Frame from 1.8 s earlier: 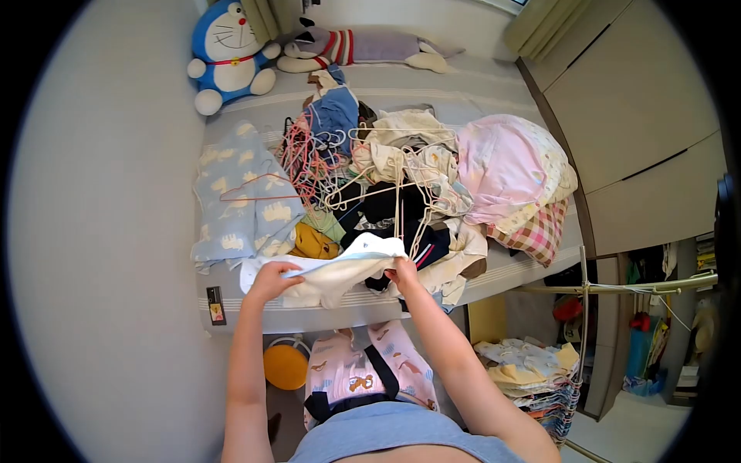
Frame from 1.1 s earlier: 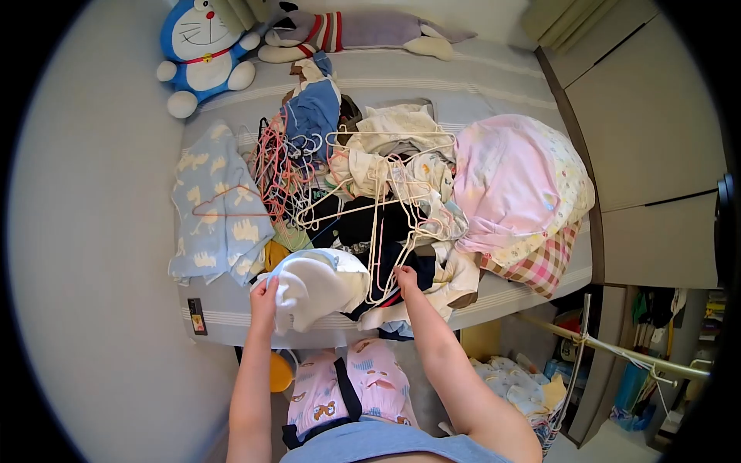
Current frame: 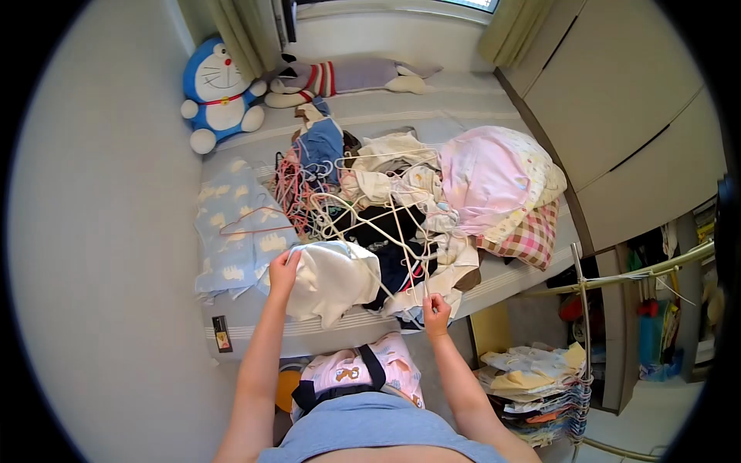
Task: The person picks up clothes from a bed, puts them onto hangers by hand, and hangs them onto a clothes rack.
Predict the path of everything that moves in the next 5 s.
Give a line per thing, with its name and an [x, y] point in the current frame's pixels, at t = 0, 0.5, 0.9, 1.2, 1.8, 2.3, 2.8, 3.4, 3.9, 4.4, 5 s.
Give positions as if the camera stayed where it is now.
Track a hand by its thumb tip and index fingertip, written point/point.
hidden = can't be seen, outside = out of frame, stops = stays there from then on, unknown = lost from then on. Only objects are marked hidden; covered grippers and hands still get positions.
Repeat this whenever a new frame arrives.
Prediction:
white printed baby shirt with blue trim: [331, 278] [313, 288] [315, 288] [318, 290] [279, 283] [303, 285] [282, 276] [260, 319] [268, 297] [385, 282] [482, 363]
white plastic hanger: [376, 237] [339, 284] [331, 292] [318, 287] [312, 277] [295, 268] [270, 254] [242, 332] [217, 300] [373, 302] [547, 388]
left hand: [299, 253]/[300, 252] [265, 253]/[265, 246] [265, 249]/[261, 246] [283, 260]/[278, 255] [314, 280]/[313, 273] [279, 274]/[273, 267] [230, 283]/[227, 277] [207, 339]/[205, 332] [207, 317]/[203, 312] [342, 303]/[339, 294] [519, 374]/[523, 370]
right hand: [425, 298]/[425, 296] [383, 289]/[381, 284] [381, 290]/[379, 287] [349, 289]/[350, 283] [336, 279]/[331, 281] [320, 270]/[321, 263] [326, 276]/[334, 252] [270, 285]/[261, 270] [329, 264]/[330, 260] [405, 334]/[409, 323] [539, 387]/[543, 384]

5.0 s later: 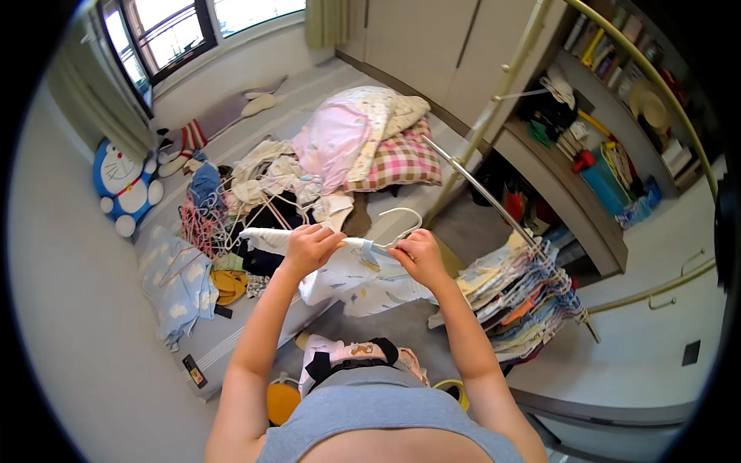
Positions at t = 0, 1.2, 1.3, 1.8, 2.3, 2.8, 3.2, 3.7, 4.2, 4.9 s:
white printed baby shirt with blue trim: [357, 270] [453, 260] [466, 254] [482, 268] [488, 259] stops
white plastic hanger: [376, 241] [487, 241] [491, 244] [510, 257] [513, 254] hidden hidden hidden hidden hidden
cream baby pants: [333, 211] [333, 211] [333, 211] [333, 211] [333, 211] [333, 211] [326, 224] [323, 192] [317, 225] [222, 275]
left hand: [343, 244]/[342, 238] [460, 240]/[468, 240] [467, 244]/[474, 245] [493, 249]/[498, 249] [459, 249]/[463, 247] [345, 259]/[348, 255] [280, 274]/[283, 270] [285, 246]/[283, 241] [278, 231]/[281, 228] [206, 286]/[205, 283]
right hand: [391, 252]/[397, 249] [472, 255]/[476, 248] [481, 250]/[486, 243] [502, 259]/[504, 257] [492, 256]/[494, 261] [371, 229]/[370, 233] [326, 228]/[334, 226] [343, 190]/[332, 185] [333, 193]/[328, 192] [231, 252]/[230, 254]

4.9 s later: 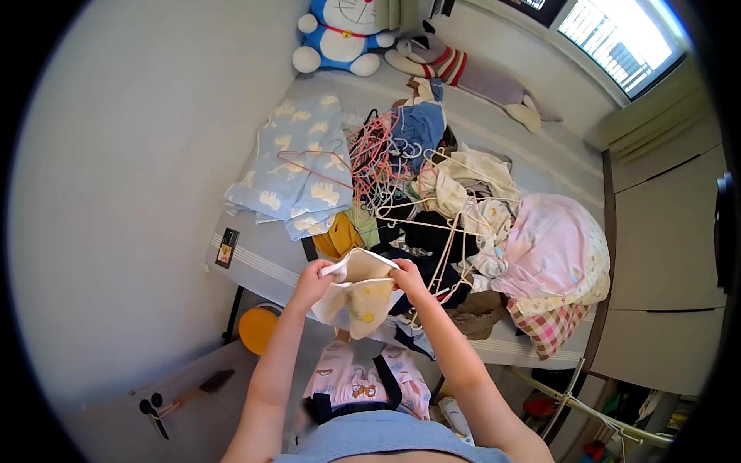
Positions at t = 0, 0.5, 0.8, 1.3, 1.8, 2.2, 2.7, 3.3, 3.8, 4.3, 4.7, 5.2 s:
cream baby pants: [359, 292] [342, 265] [338, 256] [319, 261] [341, 266] [356, 287] [403, 327] [420, 335] [469, 379] [450, 365] [437, 356] [460, 376]
blue hanger: hidden hidden hidden [400, 247] [418, 293] [465, 305] [486, 329] [484, 368] [498, 375] [507, 350] [467, 343] [485, 375]
small gray patterned garment: [358, 280] [358, 280] [358, 280] [358, 280] [401, 269] [414, 267] [438, 258] stops
left hand: [330, 275]/[333, 269] [318, 263]/[311, 259] [324, 264]/[319, 260] [285, 254]/[279, 251] [324, 250]/[320, 248] [351, 273]/[345, 268] [407, 321]/[401, 313] [443, 323]/[437, 315] [493, 384]/[489, 369] [493, 379]/[481, 376] [450, 365]/[447, 359] [465, 372]/[472, 367]
right hand: [389, 271]/[385, 266] [368, 244]/[366, 242] [357, 251]/[363, 245] [370, 247]/[370, 259] [404, 309]/[403, 303] [456, 340]/[466, 324] [480, 351]/[476, 349] [502, 389]/[507, 381] [499, 388]/[502, 385] [488, 357]/[486, 351] [487, 356]/[480, 358] [449, 400]/[440, 405]

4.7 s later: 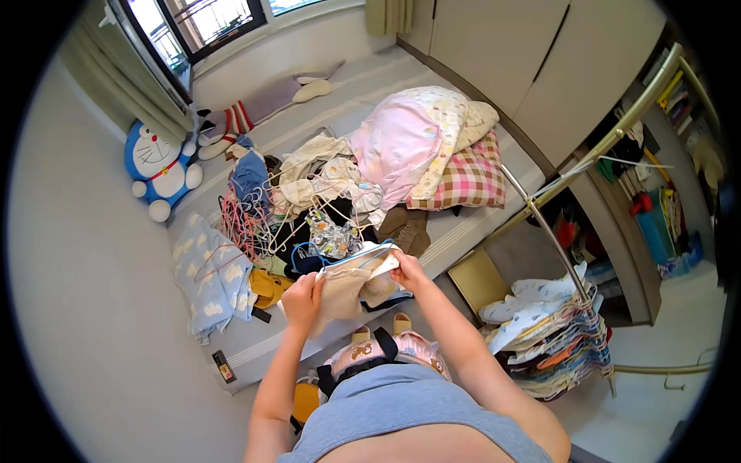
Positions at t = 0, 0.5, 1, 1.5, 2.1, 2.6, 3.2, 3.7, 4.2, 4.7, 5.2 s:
cream baby pants: [351, 287] [383, 282] [443, 326] [494, 354] [511, 329] [537, 303] [537, 312] [538, 296] stops
blue hanger: [342, 257] [374, 261] [462, 320] [520, 336] [541, 315] [566, 293] [567, 303] hidden hidden hidden hidden
brown pants: [403, 229] [403, 229] [403, 229] [403, 229] [403, 229] [403, 229] [403, 229] [403, 229] [403, 229] [403, 229] [382, 258]
left hand: [322, 279]/[318, 278] [354, 274]/[354, 267] [450, 325]/[451, 315] [508, 324]/[507, 314] [529, 316]/[540, 308] [552, 302]/[560, 299] [562, 312]/[568, 306] [503, 308]/[506, 300] [395, 324]/[393, 317] [338, 319]/[334, 309] [327, 284]/[327, 282]
right hand: [393, 250]/[389, 257] [383, 305]/[388, 315] [463, 336]/[468, 334] [519, 352]/[513, 354] [536, 324]/[535, 316] [564, 294]/[564, 289] [563, 310]/[558, 315] [527, 299]/[524, 309] [416, 282]/[411, 277] [362, 272]/[361, 273] [340, 285]/[336, 270]

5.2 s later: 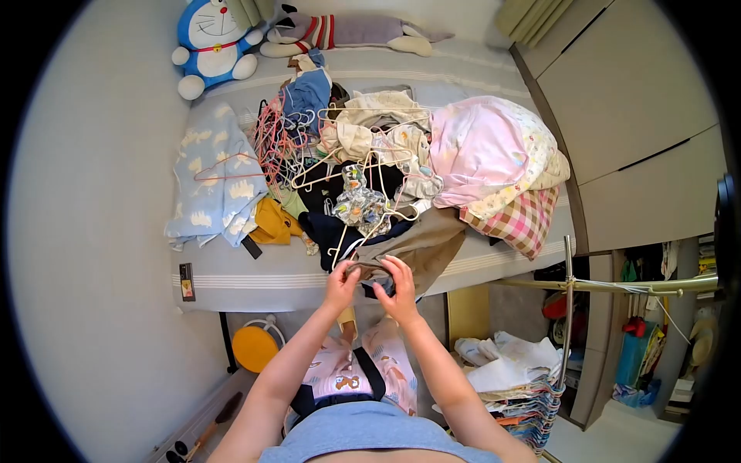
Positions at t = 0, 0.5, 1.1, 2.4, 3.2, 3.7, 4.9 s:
brown pants: [411, 255] [357, 271] [283, 271] [289, 278] [290, 279] [328, 263] [355, 265]
white plastic hanger: [365, 226] [365, 226] [365, 226] [346, 225] [379, 200] [377, 203] [447, 243]
small gray patterned garment: [360, 203] [360, 203] [360, 203] [360, 203] [350, 225] [372, 217] [396, 222]
left hand: [358, 269]/[358, 266] [283, 250]/[289, 255] [255, 285]/[250, 269] [268, 282]/[261, 271] [266, 274]/[265, 260] [370, 248]/[357, 220] [384, 232]/[388, 217]
right hand: [377, 282]/[382, 264] [367, 282]/[355, 273] [354, 249]/[351, 252] [348, 227]/[348, 232] [393, 237]/[386, 237] [395, 248]/[386, 248] [469, 239]/[460, 239]

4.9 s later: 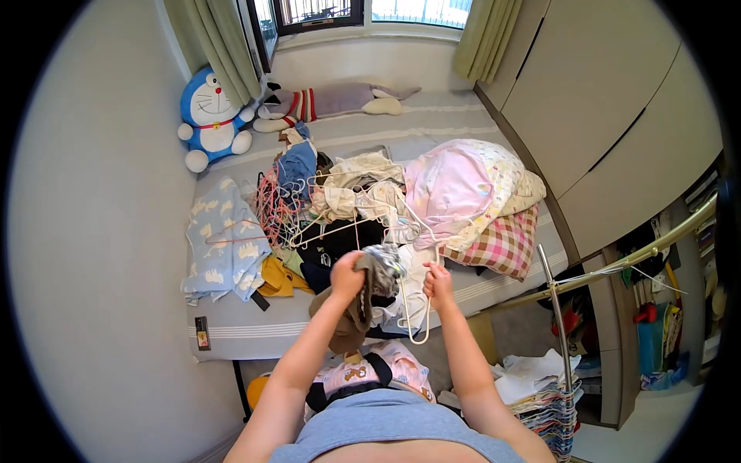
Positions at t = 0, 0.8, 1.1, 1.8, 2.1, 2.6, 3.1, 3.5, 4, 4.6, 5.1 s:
brown pants: [351, 307] [320, 311] [331, 319] [417, 332] [489, 349] [523, 377] [528, 392] [506, 351] [506, 342] [500, 355] [504, 365]
white plastic hanger: [419, 272] [366, 305] [378, 325] [461, 382] [507, 388] [534, 408] [557, 379] [564, 340] [521, 337] [525, 358] [536, 375]
small gray patterned garment: [383, 266] [325, 257] [308, 254] stops
left hand: [358, 266]/[360, 253] [299, 256]/[291, 255] [331, 266]/[324, 259] [467, 344]/[468, 334] [497, 358]/[497, 346] [542, 409]/[546, 397] [548, 382]/[536, 372] [535, 322]/[521, 322] [504, 314]/[494, 304] [492, 297]/[487, 293] [507, 298]/[505, 291]
right hand: [432, 263]/[425, 264] [386, 316]/[384, 310] [390, 333]/[387, 328] [469, 365]/[462, 361] [519, 384]/[513, 390] [534, 397]/[527, 400] [556, 396]/[558, 394] [497, 386]/[503, 381] [522, 383]/[526, 376] [519, 389]/[526, 383] [521, 405]/[519, 403]

